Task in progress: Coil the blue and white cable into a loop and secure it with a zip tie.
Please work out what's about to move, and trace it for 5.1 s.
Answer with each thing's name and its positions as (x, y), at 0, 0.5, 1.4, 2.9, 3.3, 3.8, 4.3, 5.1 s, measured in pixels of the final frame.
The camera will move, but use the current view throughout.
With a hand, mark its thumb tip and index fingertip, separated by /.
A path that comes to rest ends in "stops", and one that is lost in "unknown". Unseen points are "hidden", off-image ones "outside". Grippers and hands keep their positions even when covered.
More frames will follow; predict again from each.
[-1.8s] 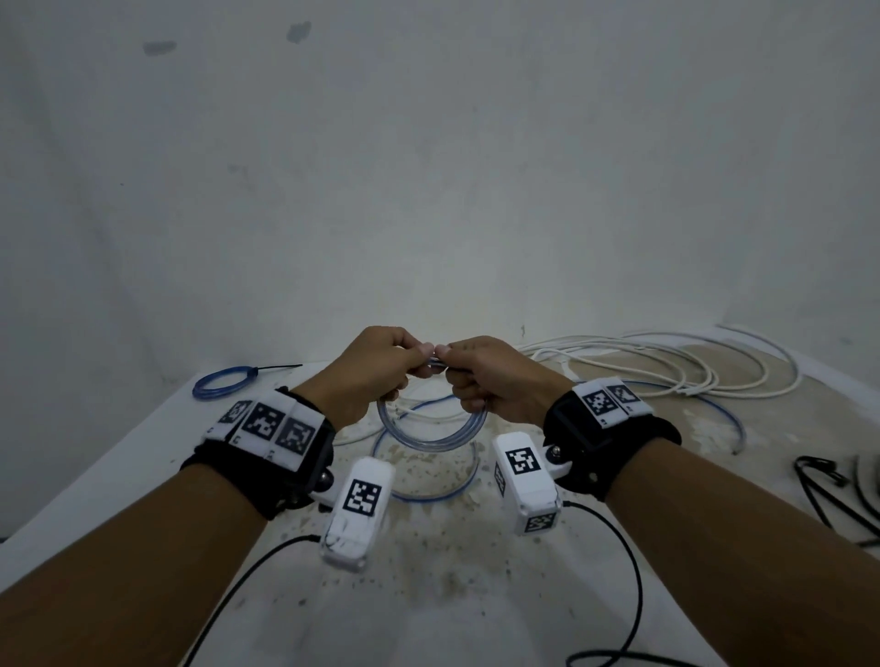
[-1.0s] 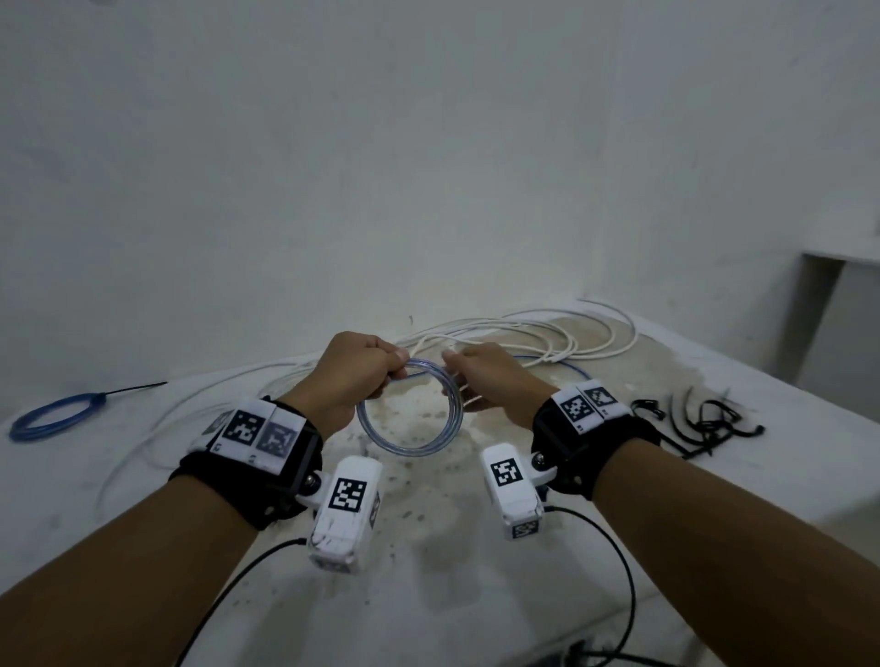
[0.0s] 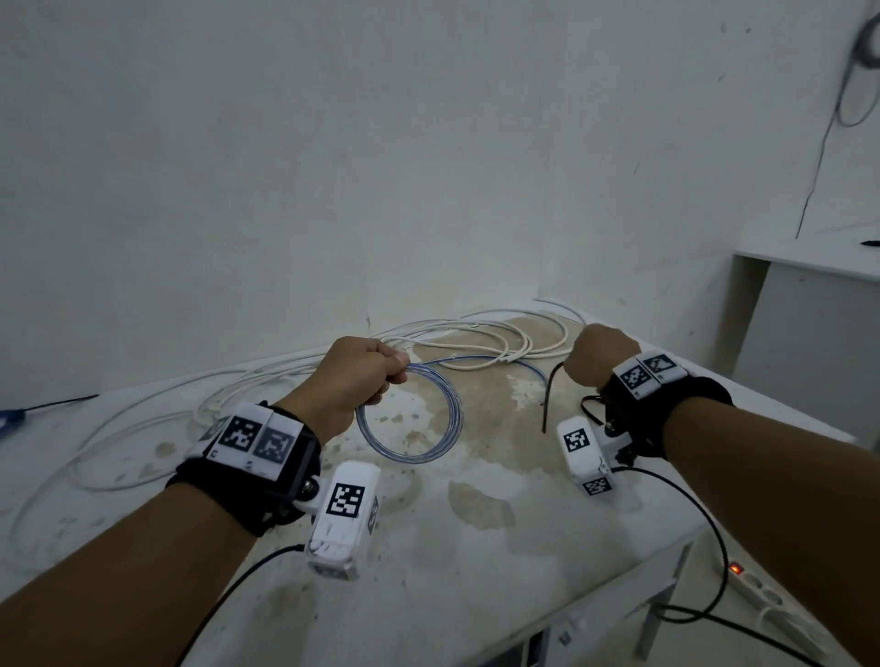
blue and white cable: (410, 414) (350, 411) (269, 402) (243, 397) (243, 399) (240, 405) (249, 401) (266, 400)
black zip tie: (549, 393) (358, 362) (270, 358) (234, 358) (240, 359) (245, 364) (251, 361) (274, 344)
left hand: (403, 358)/(404, 367) (341, 347)/(343, 361) (249, 357)/(256, 367) (222, 357)/(228, 363) (228, 360)/(232, 363) (235, 358)/(244, 363) (239, 354)/(249, 356) (260, 354)/(273, 357)
right hand: (579, 359)/(584, 369) (353, 308)/(368, 326) (241, 330)/(251, 349) (243, 337)/(230, 335) (242, 341)/(235, 340) (242, 354)/(234, 348) (237, 333)/(243, 337) (278, 319)/(274, 329)

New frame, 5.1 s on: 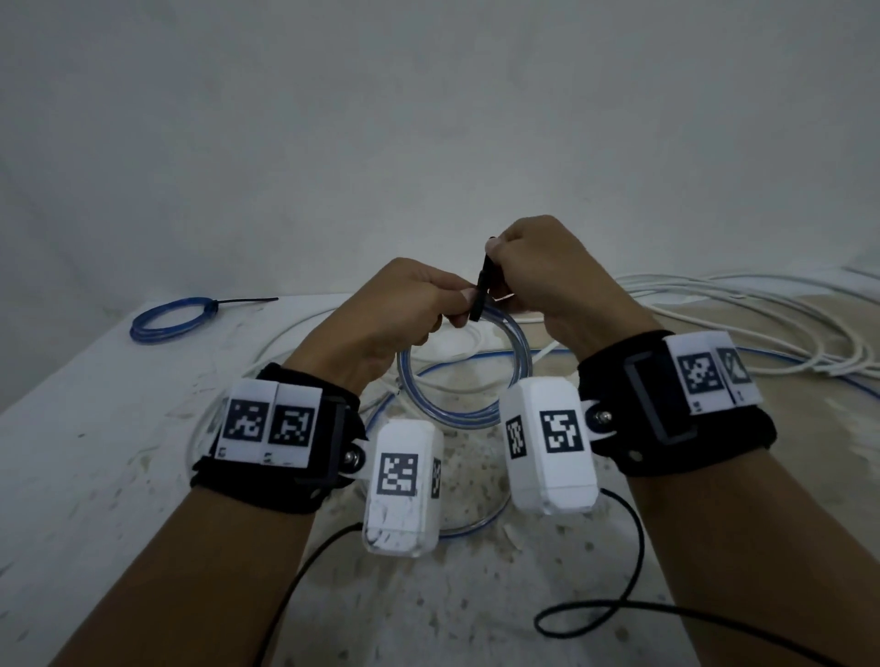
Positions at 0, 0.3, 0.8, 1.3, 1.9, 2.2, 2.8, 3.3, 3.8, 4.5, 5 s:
blue and white cable: (465, 367) (478, 371) (476, 363) (484, 367) (484, 372) (477, 363) (488, 364) (489, 367) (475, 342) (322, 259) (209, 284)
black zip tie: (483, 286) (494, 281) (476, 261) (503, 261) (501, 270) (486, 261) (499, 259) (500, 267) (490, 251) (386, 169) (318, 225)
left hand: (465, 299)/(486, 307) (474, 301)/(492, 312) (456, 295)/(462, 306) (474, 287)/(493, 300) (477, 301)/(478, 321) (465, 287)/(473, 306) (481, 290)/(488, 321) (487, 296)/(482, 333) (466, 265)/(480, 285) (246, 106)/(291, 188) (94, 230)/(148, 253)
right hand: (495, 248)/(486, 264) (501, 227)/(502, 257) (457, 258)/(473, 280) (481, 253)/(493, 278) (486, 254)/(501, 287) (472, 263)/(482, 289) (483, 268)/(498, 288) (489, 280)/(494, 296) (508, 209)/(488, 258) (349, 141)/(326, 165) (254, 213)/(240, 229)

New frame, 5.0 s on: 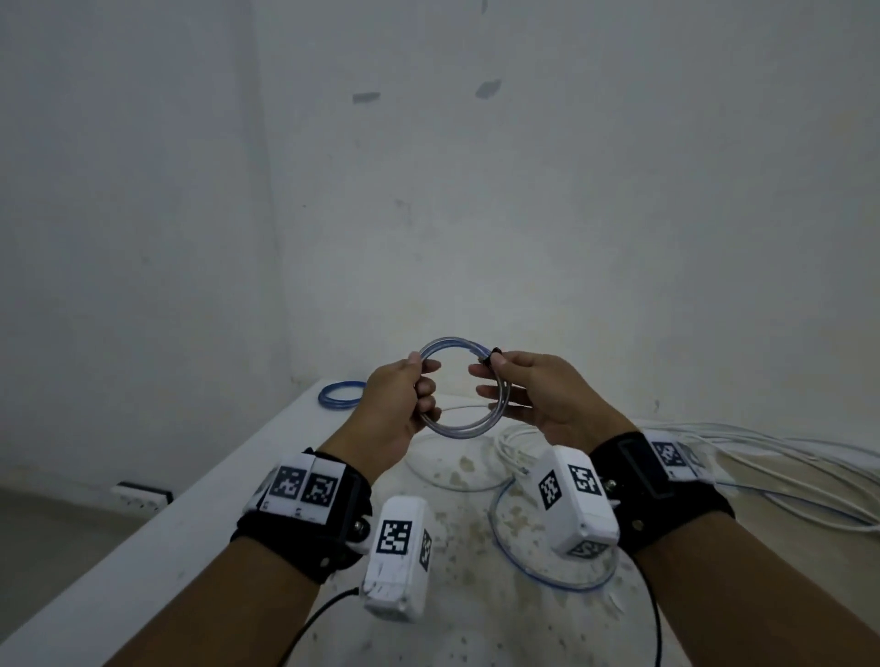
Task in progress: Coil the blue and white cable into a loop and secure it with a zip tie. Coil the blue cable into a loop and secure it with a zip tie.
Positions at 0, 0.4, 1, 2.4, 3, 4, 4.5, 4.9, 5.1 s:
blue and white cable: (461, 388) (413, 400) (342, 383) (349, 387) stops
black zip tie: (492, 356) (447, 368) hidden (390, 387) stops
blue cable: (506, 487) (506, 487) (506, 487) (506, 487) (506, 487) (674, 468) (694, 394) (750, 370) (784, 382)
long white cable: (756, 468) (756, 468) (756, 468) (756, 468) (694, 459) outside stops
left hand: (416, 353)/(440, 368) (375, 374)/(396, 388) (323, 411)/(321, 419) (335, 407)/(337, 417) (535, 446)/(531, 461) (556, 442)/(546, 456) (547, 392)/(548, 384) (601, 390)/(565, 394) (611, 434)/(606, 445)
right hand: (491, 356)/(478, 361) (436, 374)/(433, 381) (357, 384)/(363, 383) (404, 383)/(405, 382) (637, 447)/(654, 461) (650, 486)/(653, 473) (651, 440)/(663, 453) (680, 374)/(700, 388) (683, 361)/(701, 372)

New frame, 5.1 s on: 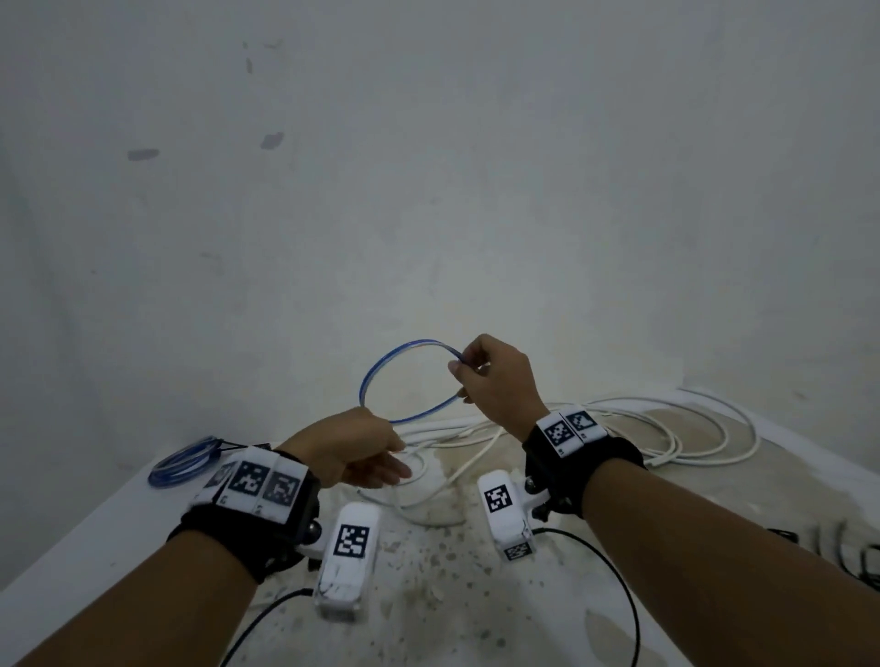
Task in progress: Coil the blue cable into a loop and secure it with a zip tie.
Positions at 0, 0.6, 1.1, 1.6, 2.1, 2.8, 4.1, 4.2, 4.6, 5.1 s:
blue cable: (413, 380) (402, 425) (395, 464) (438, 499) (471, 420) (417, 441) (424, 449) (423, 449) (413, 457) (406, 459)
left hand: (399, 443)/(399, 453) (318, 409)/(324, 405) (286, 410)/(291, 401) (357, 396)/(368, 398) (432, 454)/(425, 512) (341, 433)/(347, 433) (376, 407)/(394, 403) (378, 402)/(397, 396) (382, 383)/(389, 404) (372, 396)/(380, 409)
right hand: (454, 363)/(468, 370) (467, 396)/(477, 406) (517, 393)/(526, 408) (504, 366)/(498, 386) (539, 349)/(518, 353) (485, 381)/(469, 397) (420, 376)/(409, 382) (413, 380)/(398, 388) (400, 386)/(390, 401) (413, 391)/(399, 403)

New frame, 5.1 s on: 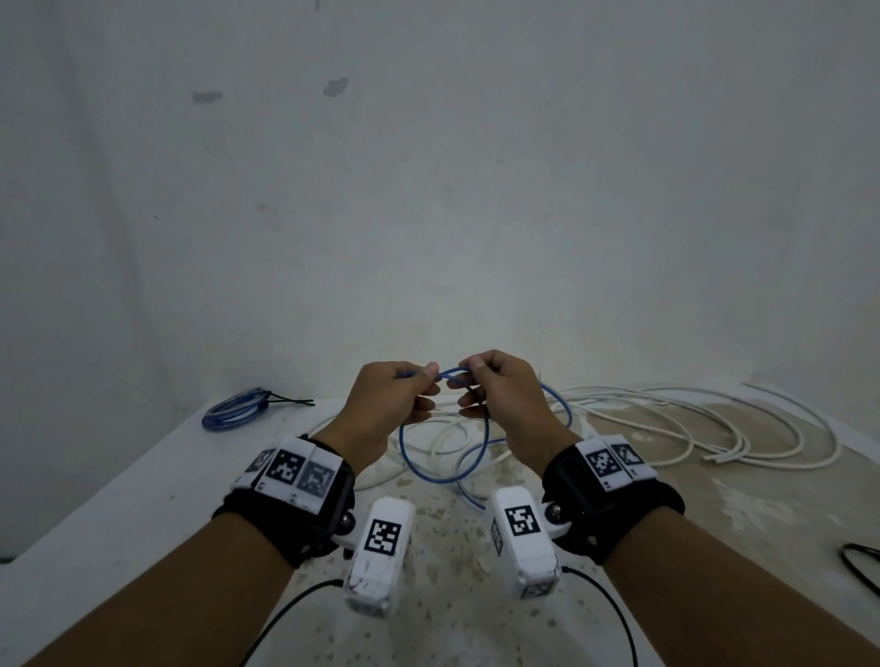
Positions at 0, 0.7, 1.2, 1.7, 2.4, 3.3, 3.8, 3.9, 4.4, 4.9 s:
blue cable: (465, 429) (454, 435) (453, 434) (446, 433) (492, 344) (493, 368) (466, 371) (464, 374) (448, 392) (441, 394)
left hand: (432, 361)/(438, 376) (431, 378)/(437, 387) (427, 380)/(433, 394) (432, 374)/(433, 390) (506, 408)/(534, 416) (456, 325)/(471, 332) (436, 318)/(450, 325) (435, 319)/(455, 321) (452, 319)/(449, 346) (436, 318)/(445, 341)
right hand: (474, 360)/(459, 371) (453, 372)/(454, 398) (458, 368)/(457, 385) (440, 376)/(446, 403) (525, 304)/(523, 324) (524, 334)/(523, 357) (496, 335)/(494, 357) (491, 335)/(488, 356) (464, 348)/(463, 371) (481, 316)/(484, 348)

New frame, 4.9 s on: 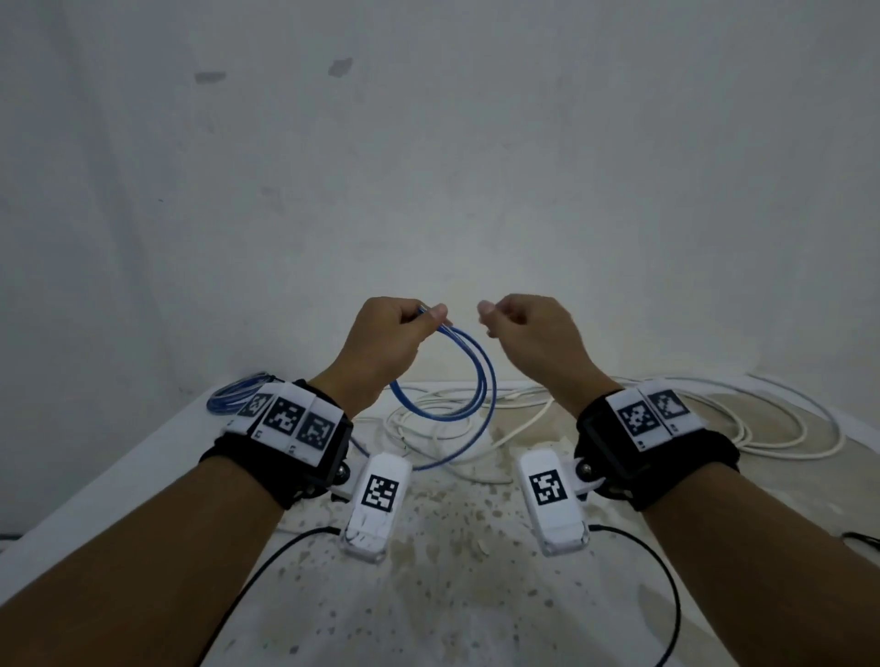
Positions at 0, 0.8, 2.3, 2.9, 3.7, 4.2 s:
blue cable: (443, 377) (451, 384) (451, 347) (456, 350) (482, 338) (451, 367)
left hand: (439, 302)/(448, 324) (460, 312)/(455, 340) (393, 322)/(405, 321) (371, 336)/(386, 333) (369, 365)/(382, 369) (409, 327)/(421, 329)
right hand: (484, 300)/(486, 332) (465, 333)/(463, 356) (498, 322)/(484, 344) (504, 331)/(496, 347) (531, 324)/(523, 335) (483, 332)/(484, 358)

